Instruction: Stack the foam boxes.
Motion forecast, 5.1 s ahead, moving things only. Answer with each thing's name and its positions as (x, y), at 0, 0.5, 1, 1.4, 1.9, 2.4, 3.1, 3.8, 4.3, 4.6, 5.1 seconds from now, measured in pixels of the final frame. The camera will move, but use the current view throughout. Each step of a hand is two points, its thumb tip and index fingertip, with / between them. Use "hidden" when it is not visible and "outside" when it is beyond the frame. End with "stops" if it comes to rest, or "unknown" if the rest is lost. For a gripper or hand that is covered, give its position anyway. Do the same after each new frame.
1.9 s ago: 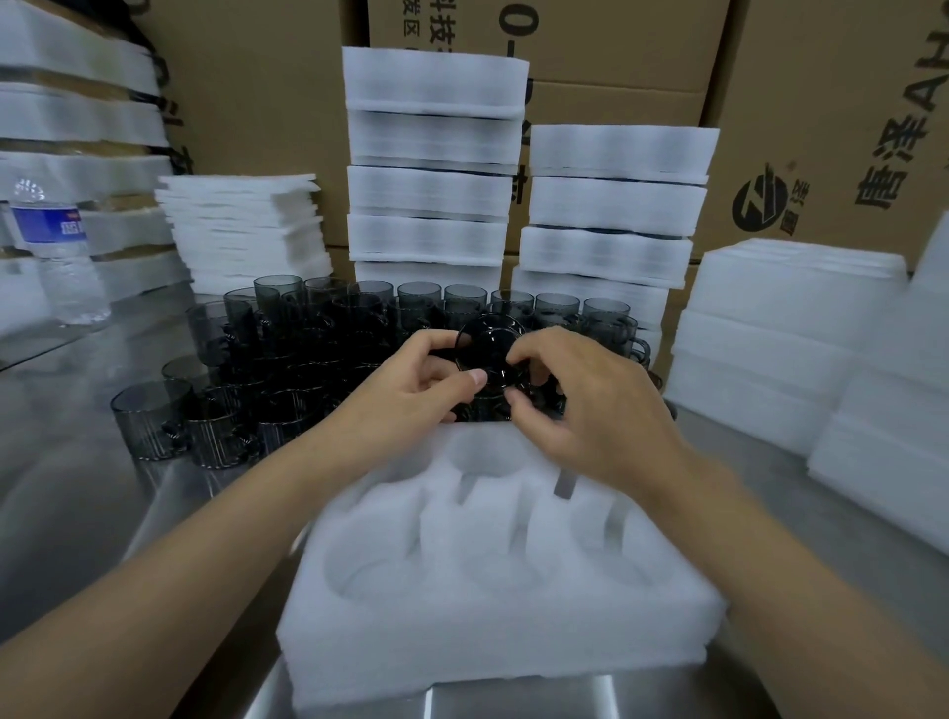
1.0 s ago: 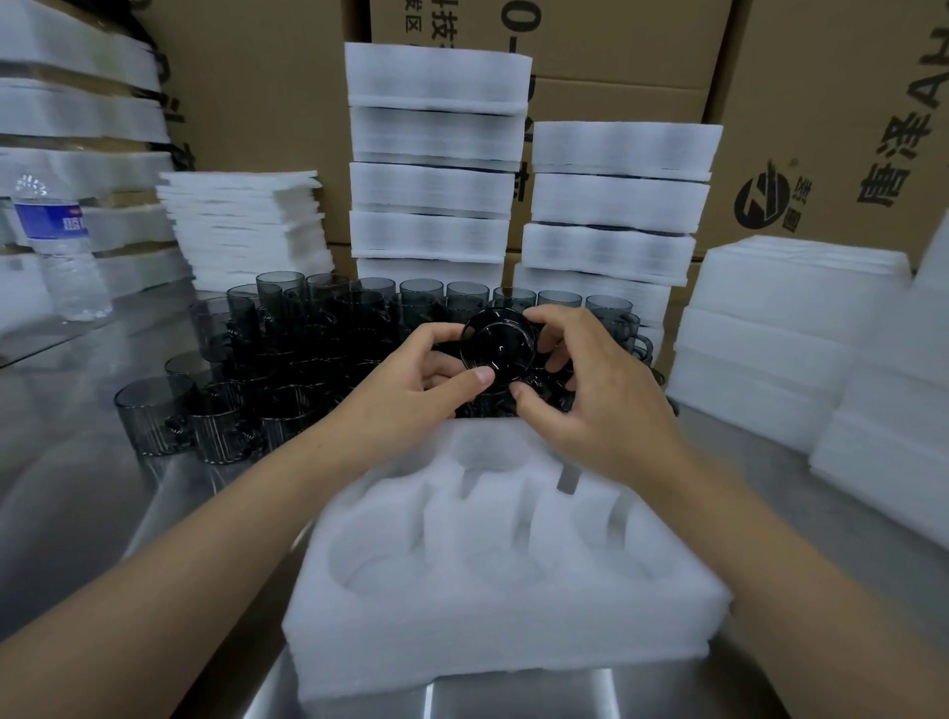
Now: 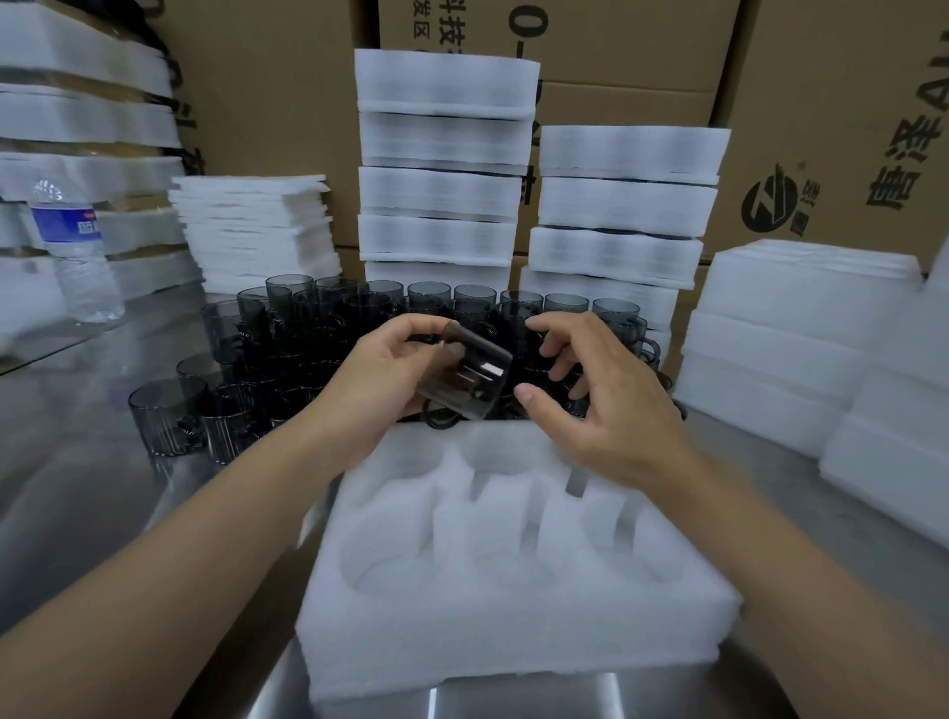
smoky glass mug: (467, 372) (423, 426) (399, 435) (400, 449) (403, 463) (403, 453) stops
smoky glass mug: (294, 406) (294, 406) (294, 406) hidden hidden hidden (307, 442) (373, 344) (487, 350) (509, 381) (498, 369)
left hand: (458, 348)/(465, 332) (400, 396)/(437, 395) (371, 413)/(426, 415) (466, 388)/(489, 380) (472, 412)/(485, 440) (462, 373)/(448, 397) (364, 414)/(362, 416) (376, 332)/(385, 322) (477, 377)/(483, 385) (491, 392)/(496, 399) (512, 414)/(485, 303)
right hand: (522, 389)/(523, 319) (521, 389)/(515, 324) (519, 392)/(513, 329) (518, 386)/(515, 330) (521, 380)/(514, 328) (523, 373)/(515, 333) (523, 371)/(514, 339) (522, 371)/(513, 340) (528, 312)/(517, 340) (511, 344)/(500, 362) (515, 361)/(505, 354)

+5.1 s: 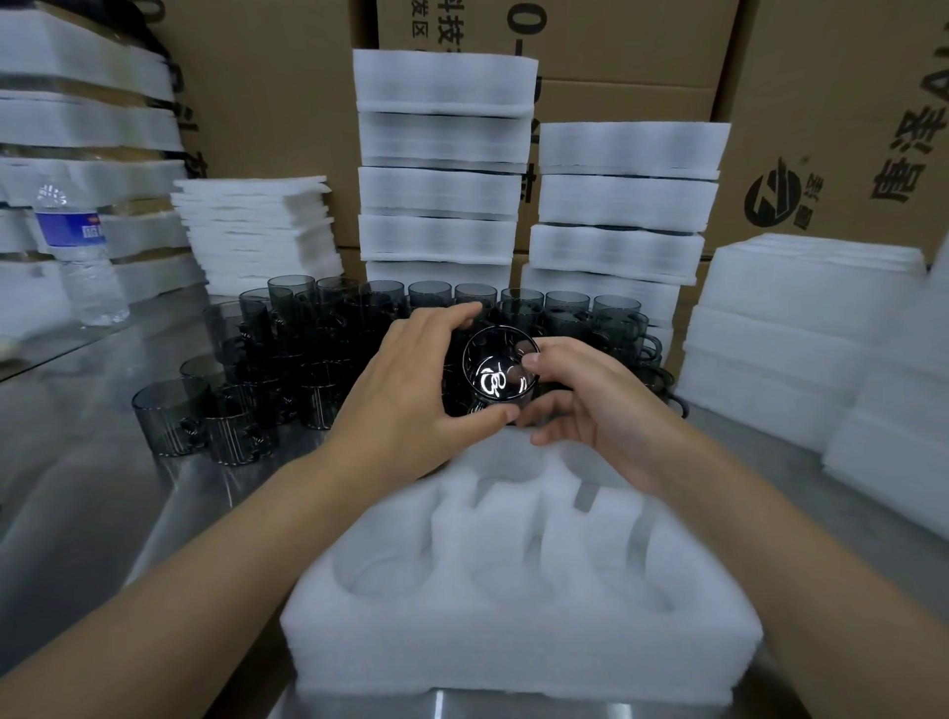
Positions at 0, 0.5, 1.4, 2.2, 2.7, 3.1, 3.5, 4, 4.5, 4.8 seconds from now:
smoky glass mug: (497, 366) (491, 367) (503, 366) (517, 417) (510, 431) (504, 435) (507, 442) (506, 448) stops
left hand: (512, 411)/(484, 300) (515, 409)/(492, 326) (525, 411)/(499, 315) (532, 441)/(524, 371) (519, 428)/(517, 377) (523, 441)/(520, 387) (533, 473)/(521, 409) (538, 483)/(514, 434) (514, 465)/(521, 432) (516, 463)/(523, 428)
right hand: (515, 358)/(504, 351) (511, 356)/(508, 349) (535, 326)/(516, 346) (546, 314)/(521, 339) (546, 313)/(519, 336) (545, 313)/(518, 338) (543, 314)/(516, 339) (541, 318)/(514, 344) (544, 319)/(514, 345) (566, 315)/(540, 333)

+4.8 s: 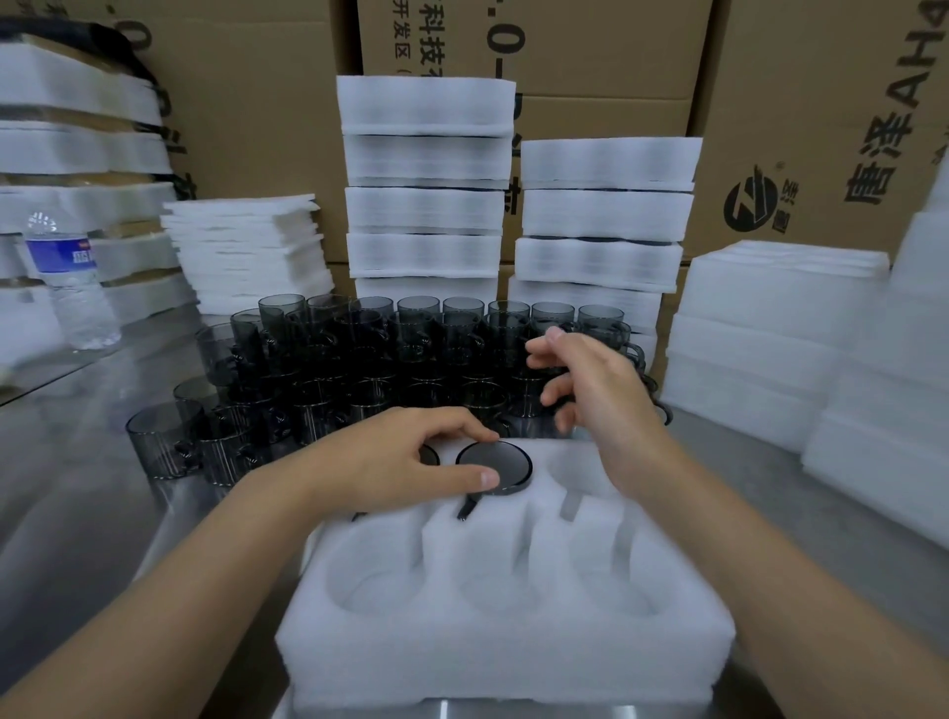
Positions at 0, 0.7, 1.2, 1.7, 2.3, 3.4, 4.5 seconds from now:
smoky glass mug: (165, 440) (165, 440) (190, 463) (292, 471) (298, 459) (475, 383) (500, 368)
left hand: (502, 476)/(509, 441) (327, 403)/(277, 370) (233, 445)/(205, 431) (335, 426)/(332, 428) (327, 419)/(327, 423) (463, 376)/(464, 348) (499, 403)/(480, 346)
right hand: (547, 329)/(522, 348) (562, 335)/(533, 353) (558, 338)/(529, 357) (560, 337)/(529, 357) (614, 329)/(586, 341) (494, 356)/(508, 342) (539, 323)/(520, 341)

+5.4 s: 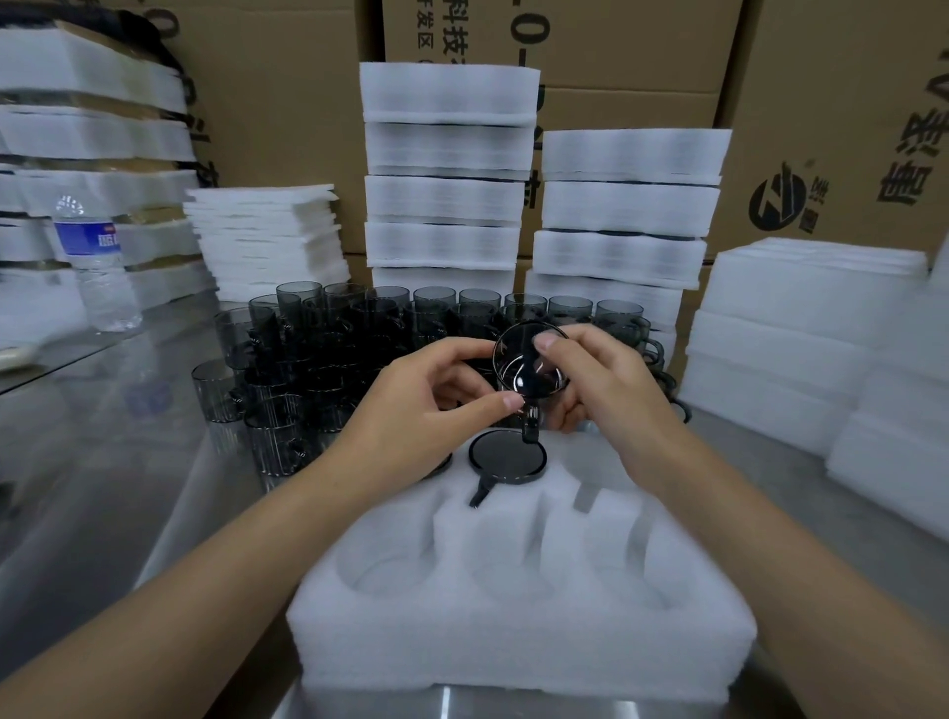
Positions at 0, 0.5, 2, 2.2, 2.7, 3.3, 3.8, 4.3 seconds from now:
smoky glass mug: (531, 360) (578, 417) (605, 449) (603, 465) (592, 488) (583, 495) stops
smoky glass mug: (277, 434) (277, 434) (277, 434) (277, 434) (277, 434) (277, 434) (292, 451) (325, 426)
left hand: (522, 399)/(508, 342) (524, 416)/(536, 392) (523, 416)/(538, 413) (519, 417)/(536, 420) (469, 396)/(499, 397) (448, 384)/(481, 387) (314, 427)/(294, 428) (321, 386)/(328, 380)
right hand: (533, 333)/(528, 350) (570, 373)/(588, 415) (542, 365)/(564, 391) (508, 392)/(534, 439) (505, 429)/(518, 449) (498, 429)/(530, 464) stops

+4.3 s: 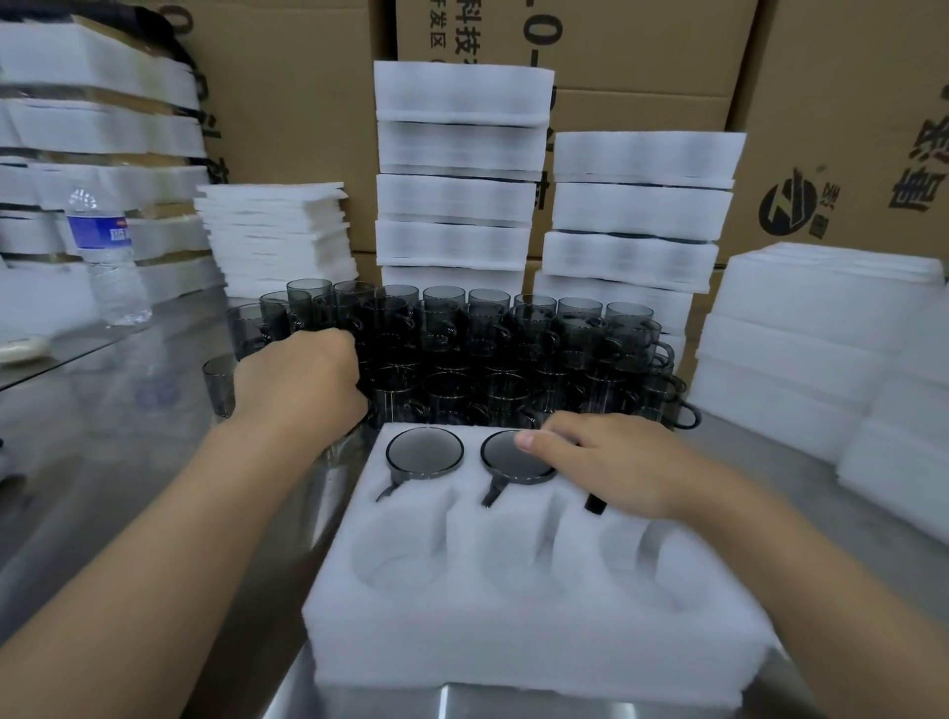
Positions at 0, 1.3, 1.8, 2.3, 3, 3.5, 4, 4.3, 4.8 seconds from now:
smoky glass mug: (338, 422) (528, 382) (541, 404) (554, 373) (553, 373) (550, 371) (475, 384) (413, 471) (394, 512)
left hand: (333, 383)/(339, 377) (499, 421)/(491, 444) (522, 415)/(485, 434) (499, 375)/(487, 355) (526, 407)/(505, 402) (494, 384)/(504, 363) (460, 353)/(486, 324) (477, 427)/(498, 423) (463, 466)/(459, 476)
right hand: (517, 430)/(540, 459) (513, 434)/(528, 338) (520, 439)/(513, 345) (530, 418)/(561, 345) (531, 416)/(559, 345) (527, 411)/(564, 330) (507, 429)/(504, 331) (455, 497)/(429, 438) (424, 534)/(417, 506)

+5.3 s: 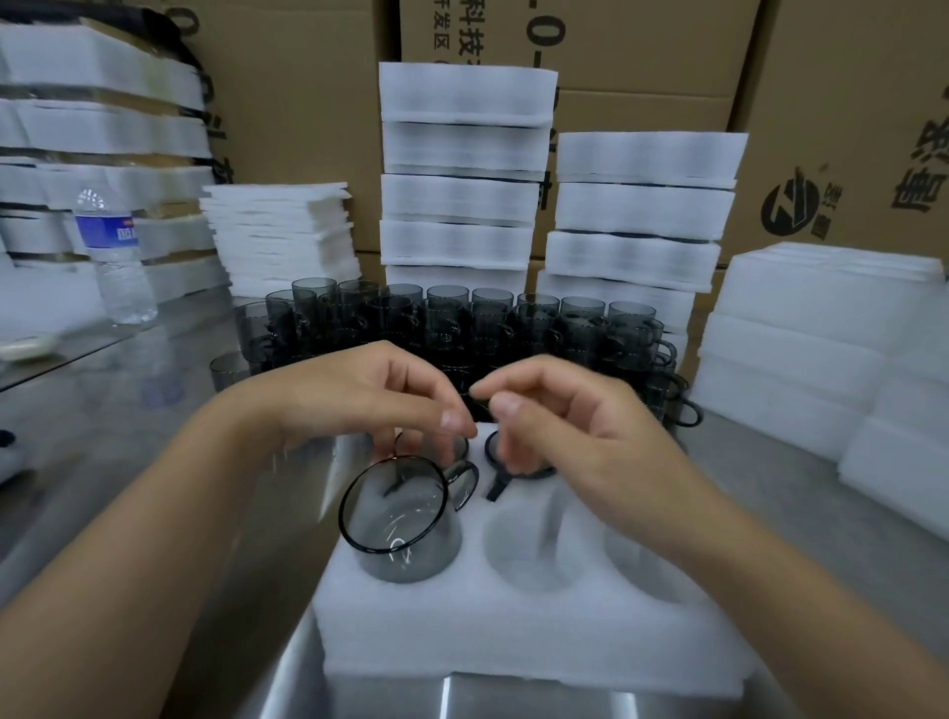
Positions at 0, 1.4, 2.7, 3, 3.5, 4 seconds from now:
smoky glass mug: (400, 517) (412, 536) (417, 529) (418, 538) (415, 524) (415, 524)
smoky glass mug: hidden hidden hidden hidden (546, 407) (533, 379)
left hand: (471, 434)/(482, 439) (546, 501)/(495, 477) (548, 465)/(497, 458) (557, 470)/(507, 465) (520, 377)/(477, 407) (479, 355)/(477, 345)
right hand: (485, 408)/(466, 404) (515, 366)/(496, 396) (538, 358)/(522, 369) (518, 400)/(510, 372) (522, 397)/(536, 412) (568, 368)/(565, 389)

